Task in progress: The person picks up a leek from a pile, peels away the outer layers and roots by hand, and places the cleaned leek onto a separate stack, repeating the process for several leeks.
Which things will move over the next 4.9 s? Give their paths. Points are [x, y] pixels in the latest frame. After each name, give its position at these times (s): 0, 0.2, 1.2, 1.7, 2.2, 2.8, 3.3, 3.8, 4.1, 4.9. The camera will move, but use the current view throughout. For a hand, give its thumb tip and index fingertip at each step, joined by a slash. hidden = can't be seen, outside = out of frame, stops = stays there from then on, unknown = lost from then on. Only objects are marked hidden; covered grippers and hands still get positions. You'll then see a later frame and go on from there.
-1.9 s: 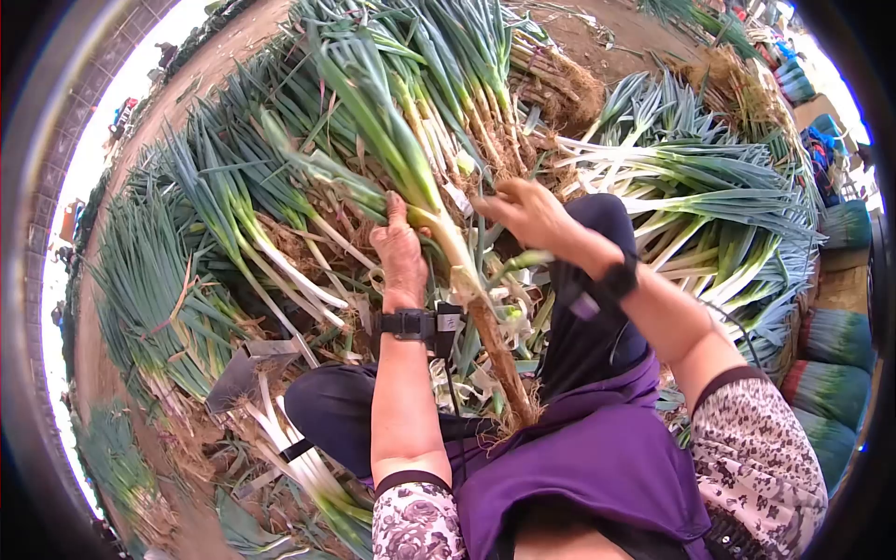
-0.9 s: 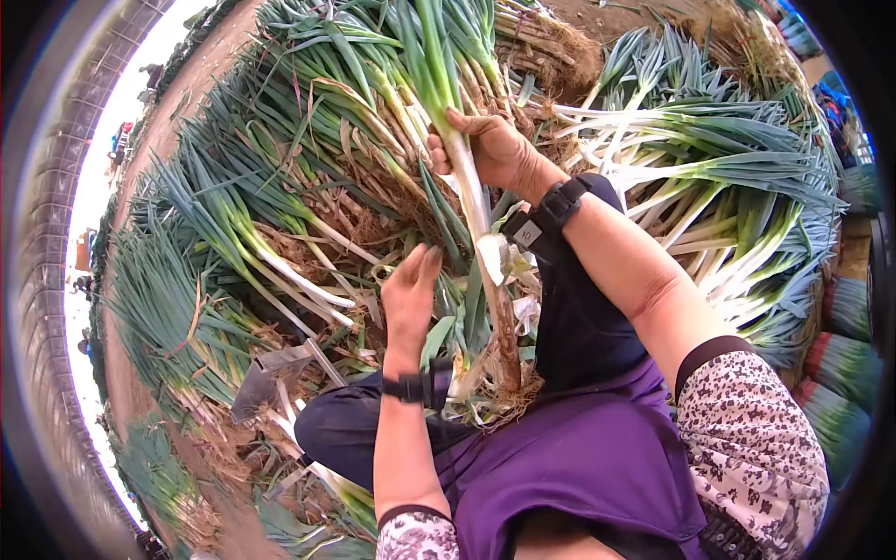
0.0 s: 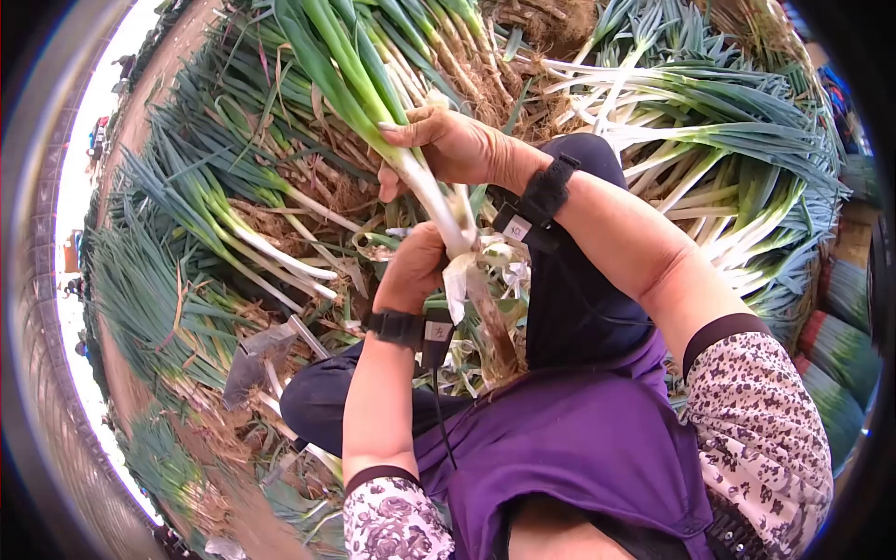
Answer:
long leek with white stalk: [427, 189] [428, 198] [486, 155] [455, 140] [462, 163] [491, 145] [503, 139] [485, 102] [473, 112] [519, 112]
left hand: [461, 232]/[474, 231] [475, 251]/[486, 248] [500, 353]/[506, 347] [460, 206]/[485, 212] [443, 235]/[458, 245] [483, 312]/[446, 263] [454, 318]/[469, 319] [467, 367]/[431, 347] [436, 238]/[406, 237] [430, 370]/[402, 352]
right hand: [385, 124]/[372, 147] [378, 158]/[377, 166] [455, 62]/[457, 75] [444, 24]/[417, 61] [425, 60]/[421, 94] [465, 44]/[469, 67] [501, 38]/[503, 51] [526, 19]/[524, 35] [520, 33]/[515, 49] [526, 19]/[524, 40]

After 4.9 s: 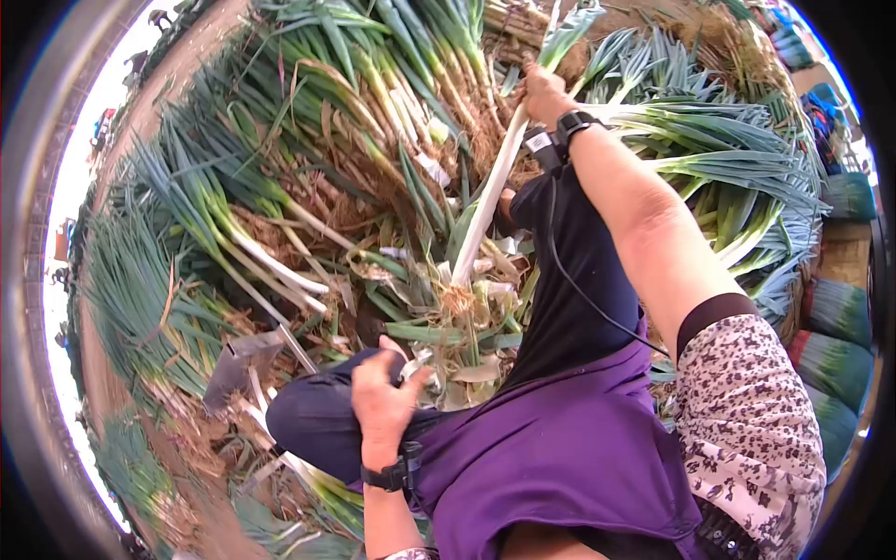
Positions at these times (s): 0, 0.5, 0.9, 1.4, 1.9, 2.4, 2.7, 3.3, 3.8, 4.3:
long leek with white stalk: [512, 140] [501, 124] [391, 199] [276, 307] [302, 328] [278, 365] [287, 390] [267, 426] [286, 388] [248, 394]
left hand: [421, 370]/[394, 352] [443, 362]/[428, 358] [398, 200]/[386, 190] [257, 317]/[260, 302] [291, 343]/[279, 326] [253, 406]/[242, 388] [263, 424]/[250, 404] [227, 457]/[226, 431] [223, 408]/[242, 385] [154, 420]/[181, 416]
right hand: [525, 55]/[521, 74] [504, 43]/[501, 64] [352, 183]/[349, 152] [407, 296]/[407, 271] [373, 303]/[368, 294] [461, 205]/[473, 208] [506, 208]/[508, 207] [381, 336]/[376, 310] [389, 330]/[396, 326] [472, 270]/[470, 267]

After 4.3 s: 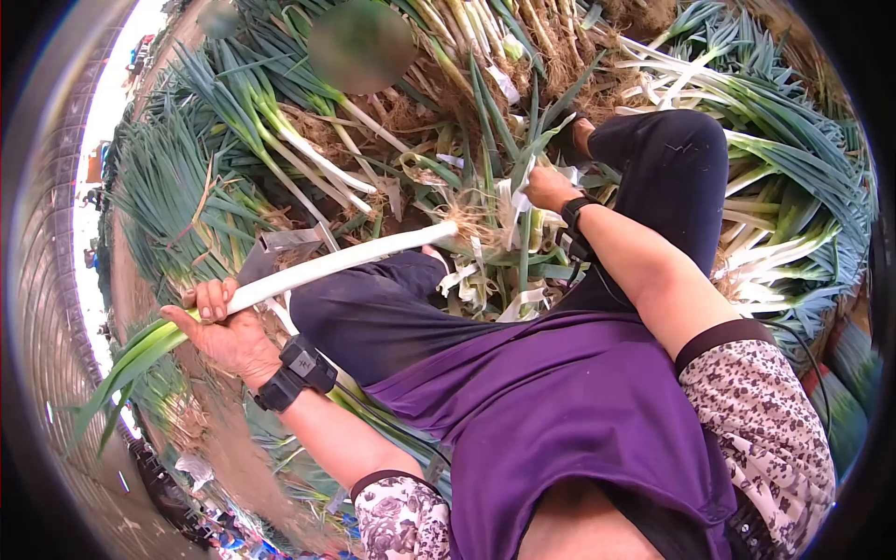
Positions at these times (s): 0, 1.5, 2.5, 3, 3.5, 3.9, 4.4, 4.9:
thick leek with blue-green leaves: hidden [523, 3] [531, 117] [459, 140] [467, 121] [459, 79] [422, 117] [382, 141]
left hand: [163, 311]/[194, 306] [523, 216]/[517, 216] [515, 92]/[528, 95] [439, 112]/[462, 108] [451, 94]/[460, 101] [459, 221]/[458, 224] [398, 78]/[392, 74] [333, 107]/[345, 88]
right hand: [533, 190]/[532, 186] [538, 62]/[541, 61] [512, 108]/[552, 129] [506, 197]/[525, 196] [448, 68]/[458, 70] [446, 12]/[450, 11] [421, 102]/[417, 99] [442, 132]/[443, 121]

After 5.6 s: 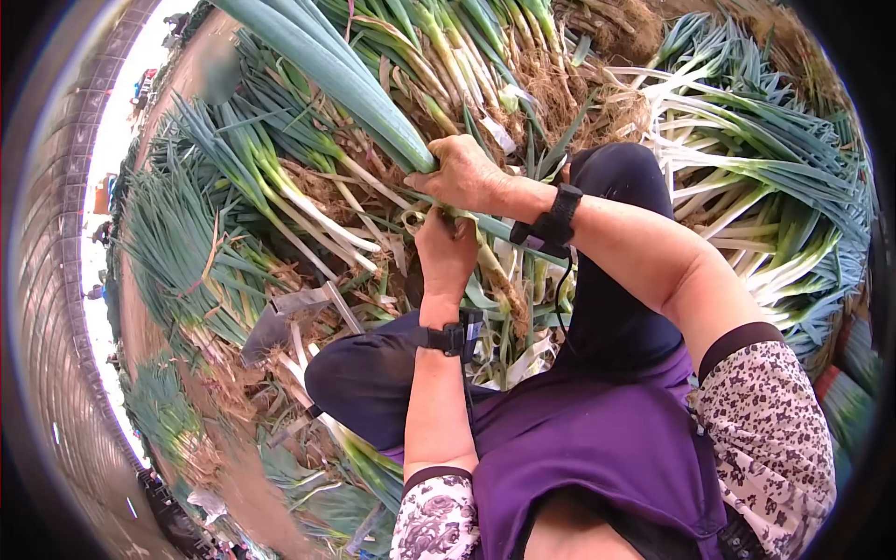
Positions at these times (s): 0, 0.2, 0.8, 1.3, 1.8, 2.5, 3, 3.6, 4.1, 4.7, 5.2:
thick leek with blue-green leaves: [441, 196] [442, 196] [458, 187] [472, 199] [456, 189] [463, 164] [505, 156] [514, 169] [529, 142] [554, 121] [540, 128]
left hand: [463, 215]/[454, 210] [457, 216]/[450, 222] [454, 213]/[448, 197] [483, 261]/[484, 275] [480, 221]/[464, 218] [478, 257]/[474, 248] [502, 228]/[494, 219] [509, 247]/[511, 258] [516, 272]/[513, 268] [478, 325]/[477, 336] [540, 293]/[513, 284]
right hand: [414, 182]/[429, 170] [409, 186]/[429, 175] [433, 152]/[436, 156] [441, 130]/[430, 138] [431, 155]/[429, 123] [434, 97]/[452, 71] [501, 54]/[478, 71] [508, 54]/[483, 69] [546, 33]/[521, 43] [580, 29]/[565, 36] [557, 47]/[559, 55]

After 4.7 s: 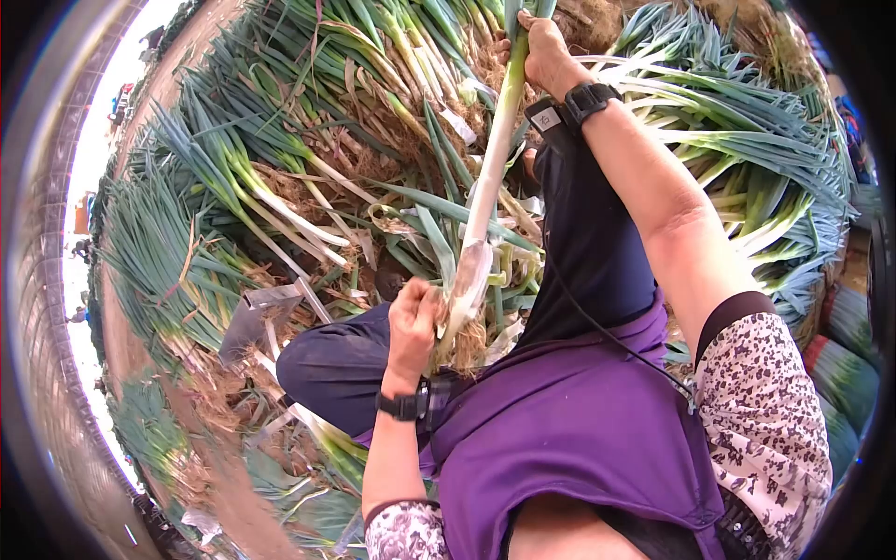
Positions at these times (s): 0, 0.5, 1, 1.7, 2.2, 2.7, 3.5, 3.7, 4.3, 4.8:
thick leek with blue-green leaves: [508, 105] [500, 113] [537, 103] [533, 94] [524, 98] [543, 77] [786, 214] [719, 242] stops
leek with yellow-green stalk: hidden hidden hidden hidden hidden hidden hidden hidden [508, 29] [468, 14]
left hand: [436, 290]/[436, 302] [497, 258]/[469, 252] [454, 367]/[443, 383] [444, 259]/[466, 260] [411, 293]/[390, 279] [439, 267]/[444, 253] [437, 305]/[417, 289] [435, 266]/[421, 254] [427, 242]/[423, 228] [407, 148]/[404, 145]
right hand: [522, 13]/[509, 21] [503, 33]/[506, 41] [564, 38]/[572, 37] [554, 23]/[544, 31] [544, 24]/[544, 27] [579, 31]/[563, 36] [814, 204]/[820, 196] [745, 129]/[748, 125] [528, 102]/[532, 103] [485, 114]/[488, 111]

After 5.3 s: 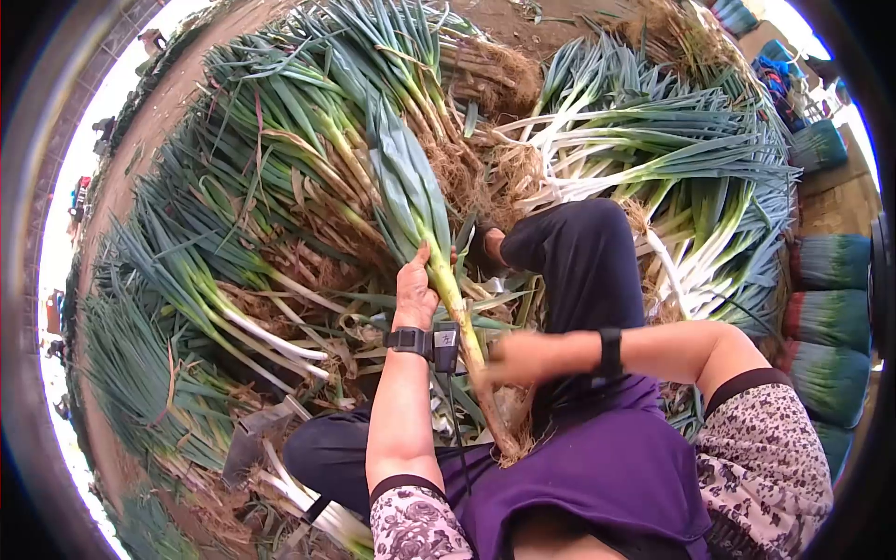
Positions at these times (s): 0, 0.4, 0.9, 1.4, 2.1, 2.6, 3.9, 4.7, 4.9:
leek with yellow-green stalk: [438, 263] [402, 279] [392, 275] [380, 222] [401, 257] [393, 257] [388, 267] stops
left hand: [423, 240]/[438, 240] [375, 248]/[388, 244] [376, 271]/[391, 263] [414, 356]/[423, 363] [410, 261]/[421, 261] [386, 290]/[396, 291] [412, 300]/[402, 301] [409, 304]/[397, 310] [410, 305]/[402, 312]
right hand: [478, 386]/[508, 371] [399, 242]/[413, 261] [385, 205]/[393, 239] [367, 182]/[371, 186] [372, 232]/[375, 211] [365, 232]/[362, 215] [348, 250]/[350, 210] [350, 248]/[364, 227] [350, 251]/[367, 236]

